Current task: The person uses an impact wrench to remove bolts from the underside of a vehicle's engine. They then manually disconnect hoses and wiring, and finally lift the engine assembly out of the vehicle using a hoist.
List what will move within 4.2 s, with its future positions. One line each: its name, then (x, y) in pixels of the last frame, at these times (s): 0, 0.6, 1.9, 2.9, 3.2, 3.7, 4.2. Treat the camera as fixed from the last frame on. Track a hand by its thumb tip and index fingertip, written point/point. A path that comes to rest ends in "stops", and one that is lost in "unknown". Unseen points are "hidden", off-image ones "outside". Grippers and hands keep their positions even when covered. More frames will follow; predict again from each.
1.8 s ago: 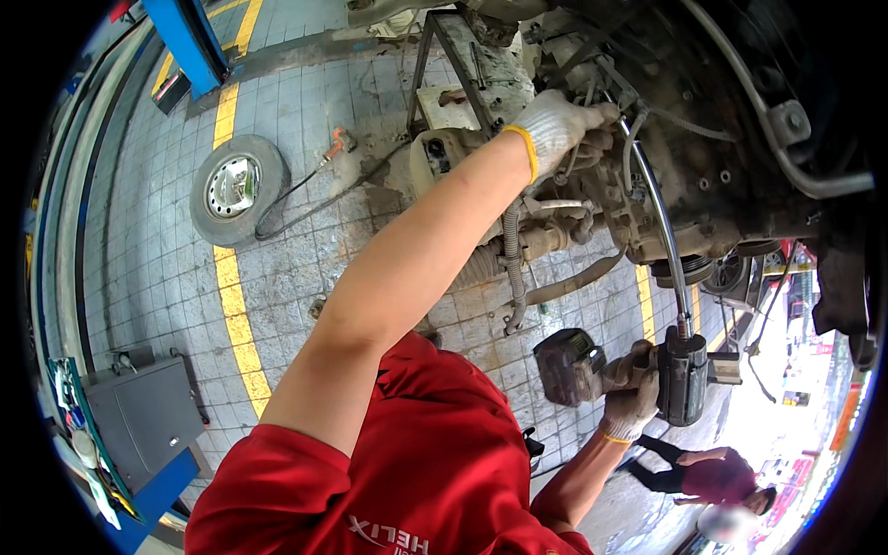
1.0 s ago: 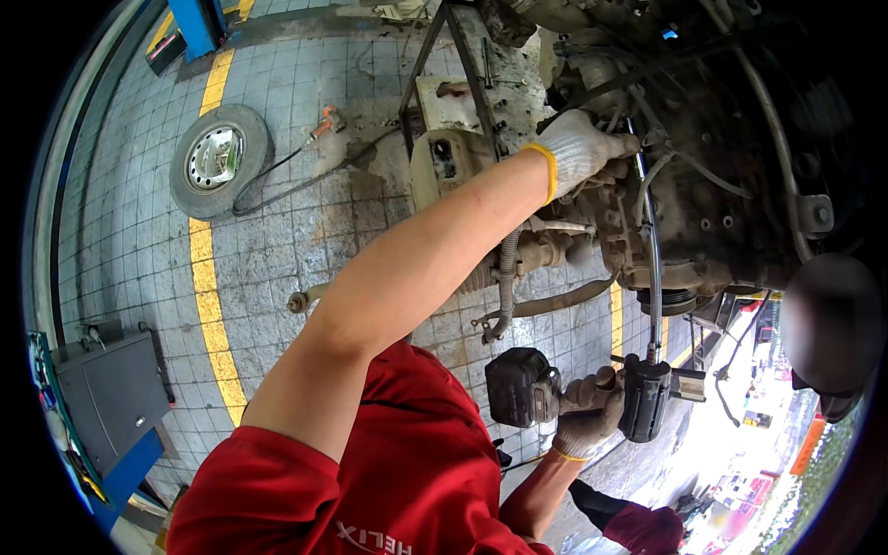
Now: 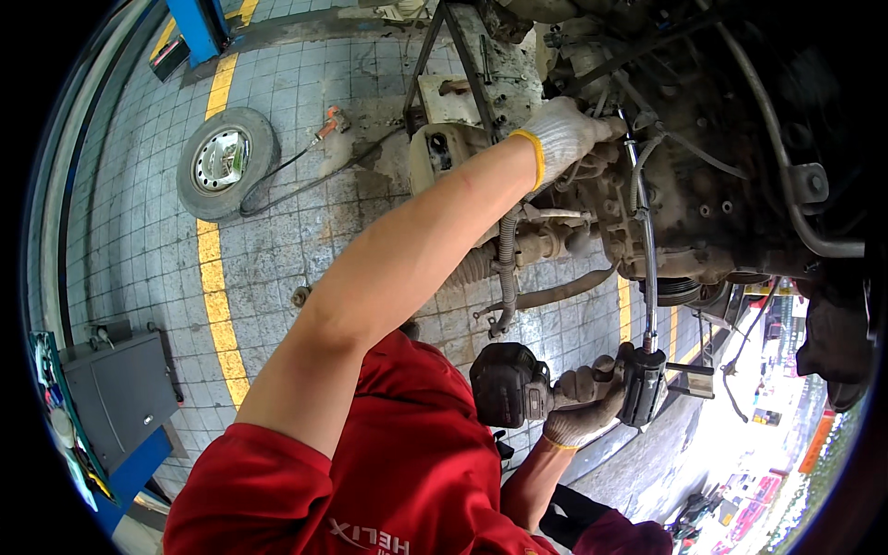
black cordless impact wrench with long extension: (640, 384) (636, 385) (604, 397) (251, 318) (226, 320) (233, 272) (226, 231)
left hand: (624, 132)/(610, 136) (610, 136)/(553, 130) (521, 81)/(495, 61) (243, 301)/(252, 291) (222, 295)/(226, 300) (231, 257)/(218, 265) (233, 237)/(218, 228)
right hand: (625, 390)/(624, 356) (623, 391)/(620, 356) (589, 409)/(583, 380) (262, 335)/(260, 277) (242, 329)/(234, 276) (253, 311)/(261, 277) (273, 332)/(285, 327)

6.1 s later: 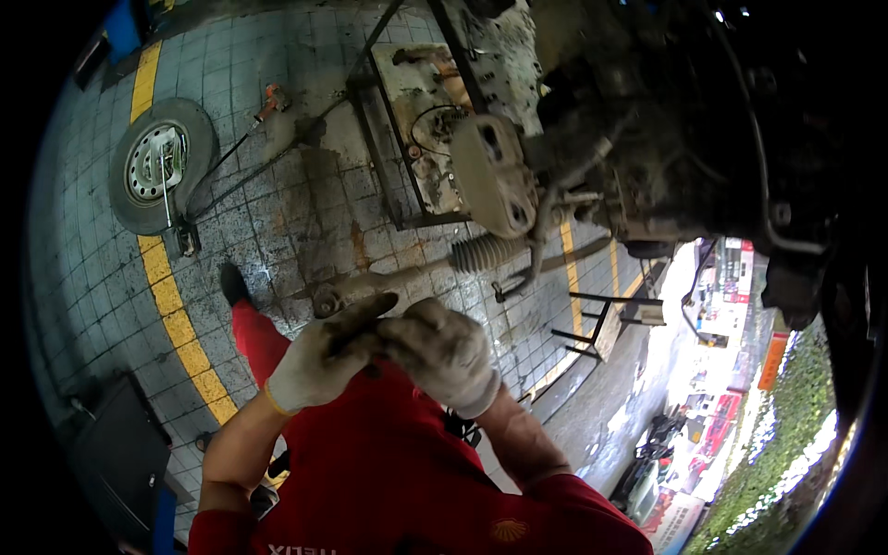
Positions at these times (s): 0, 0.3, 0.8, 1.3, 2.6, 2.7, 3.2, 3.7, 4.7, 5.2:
left hand: (356, 340)/(372, 295) (468, 318)/(468, 286) (608, 147)/(582, 95) (648, 113)/(657, 112) (648, 103)/(659, 102) (658, 99)/(665, 103) (664, 94)/(669, 95) (661, 136)/(677, 135) (519, 195)/(516, 166) (517, 192)/(521, 169)
right hand: (378, 326)/(375, 310) (516, 325)/(520, 308) (611, 272)/(608, 260) (608, 171)/(612, 160) (602, 112)/(606, 101) (608, 114)/(609, 102) (616, 112)/(616, 103) (616, 117)/(626, 113) (620, 125)/(627, 124) (628, 124)/(628, 132)

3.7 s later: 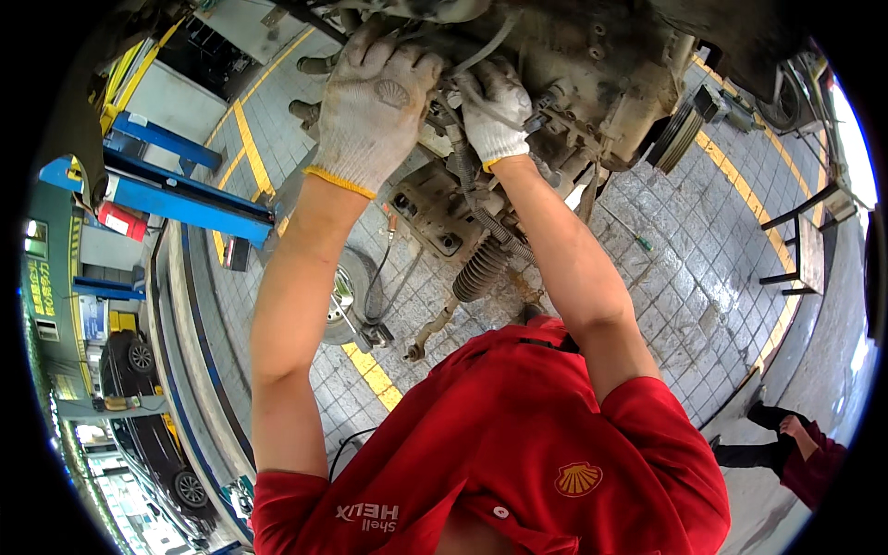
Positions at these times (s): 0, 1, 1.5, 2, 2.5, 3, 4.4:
left hand: (423, 82)/(429, 60) (456, 214)/(435, 197) (449, 215)/(434, 198) (449, 215)/(435, 199) (451, 214)/(439, 198) (456, 215)/(439, 201) (450, 213)/(433, 203)
right hand: (462, 79)/(468, 63) (484, 72)/(505, 55) (478, 67)/(517, 58) (524, 88)/(511, 48) (483, 68)/(529, 45) (492, 67)/(533, 42) (482, 61)/(513, 46)

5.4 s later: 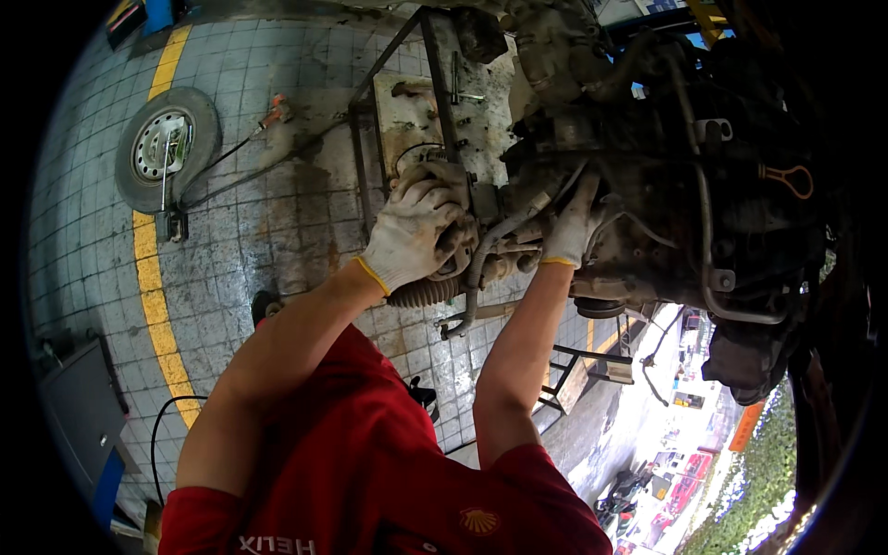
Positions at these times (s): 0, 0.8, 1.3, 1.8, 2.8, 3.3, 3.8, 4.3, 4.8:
grey starter motor with cable: (538, 187) (545, 187) (542, 183) (550, 177) (547, 182) (544, 191) (544, 193) (563, 211) (562, 223)
left hand: (456, 232)/(458, 209) (453, 230)/(456, 209) (453, 229)/(452, 208) (486, 148)/(473, 138) (537, 82)/(536, 67) (543, 81)/(543, 71) (505, 40)/(510, 42) (568, 222)/(550, 200) (582, 176)/(585, 188)
right hand: (593, 171)/(602, 174) (600, 167)/(582, 146) (613, 166)/(593, 141) (610, 158)/(590, 135) (604, 171)/(586, 146) (606, 177)/(587, 160) (627, 210)/(595, 183) (621, 212)/(588, 174) (611, 216)/(581, 198)

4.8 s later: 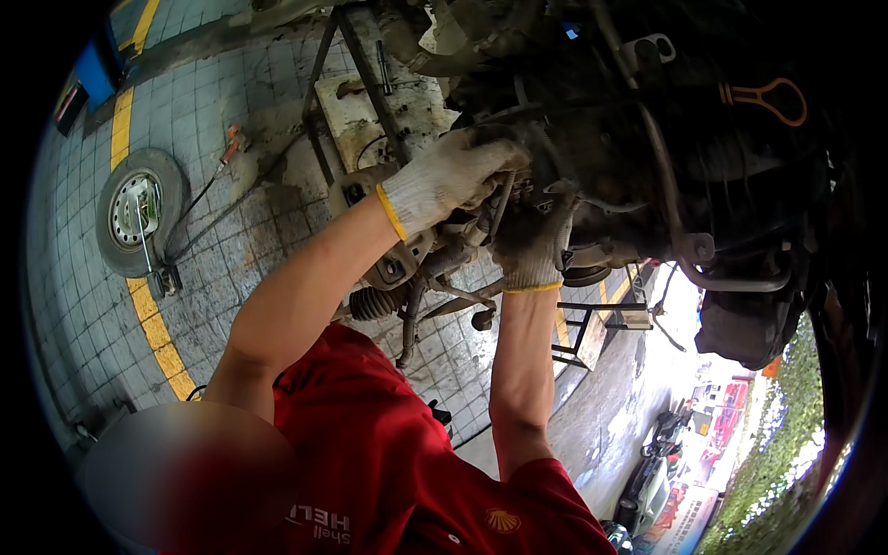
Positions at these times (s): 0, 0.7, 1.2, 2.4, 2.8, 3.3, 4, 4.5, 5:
grey starter motor with cable: (519, 197) (512, 208) (500, 324) (306, 444) (233, 392) (226, 369) (204, 311) (192, 257) (179, 173)
long steel bolt: hidden hidden hidden hidden (137, 376) (152, 378) (120, 290) (114, 223) (119, 177)
left hand: (513, 148)/(524, 159) (514, 148)/(526, 175) (448, 191)/(453, 216) (207, 378)/(216, 356) (126, 358)/(141, 365) (142, 392)/(156, 385) (105, 303)/(114, 283) (102, 228)/(112, 214) (112, 147)/(126, 135)
right hand: (568, 181)/(532, 167) (573, 200)/(526, 180) (553, 341)/(500, 329) (366, 455)/(323, 441) (274, 419)/(224, 414) (259, 393)/(202, 375) (251, 323)/(210, 322) (229, 247)/(202, 258) (213, 156)/(188, 174)

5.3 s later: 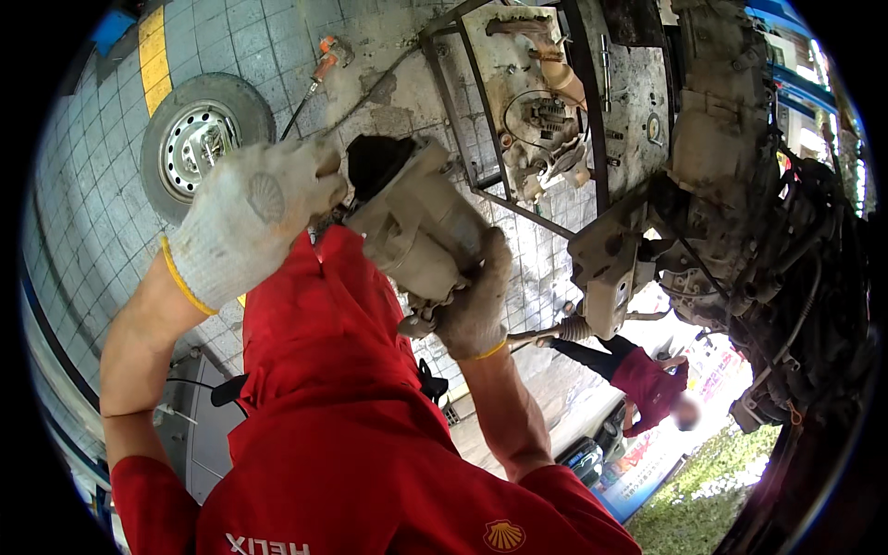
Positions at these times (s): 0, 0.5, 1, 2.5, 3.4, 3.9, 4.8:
grey starter motor with cable: (413, 222) (400, 251) (396, 221) (428, 214) (502, 150) (516, 81) (520, 87)
long steel bolt: (315, 241) (346, 256) hidden hidden hidden hidden hidden
left hand: (305, 208)/(325, 192) (322, 242)/(330, 227) (342, 192)/(351, 183) (395, 187)/(396, 178) (419, 158)/(428, 139) (221, 280)/(212, 269) (206, 309)/(200, 315)
right hand: (509, 226)/(428, 221) (483, 250)/(413, 251) (478, 225)/(420, 219) (495, 219)/(446, 213) (547, 154)/(515, 144) (559, 84)/(545, 85) (563, 88)/(561, 96)

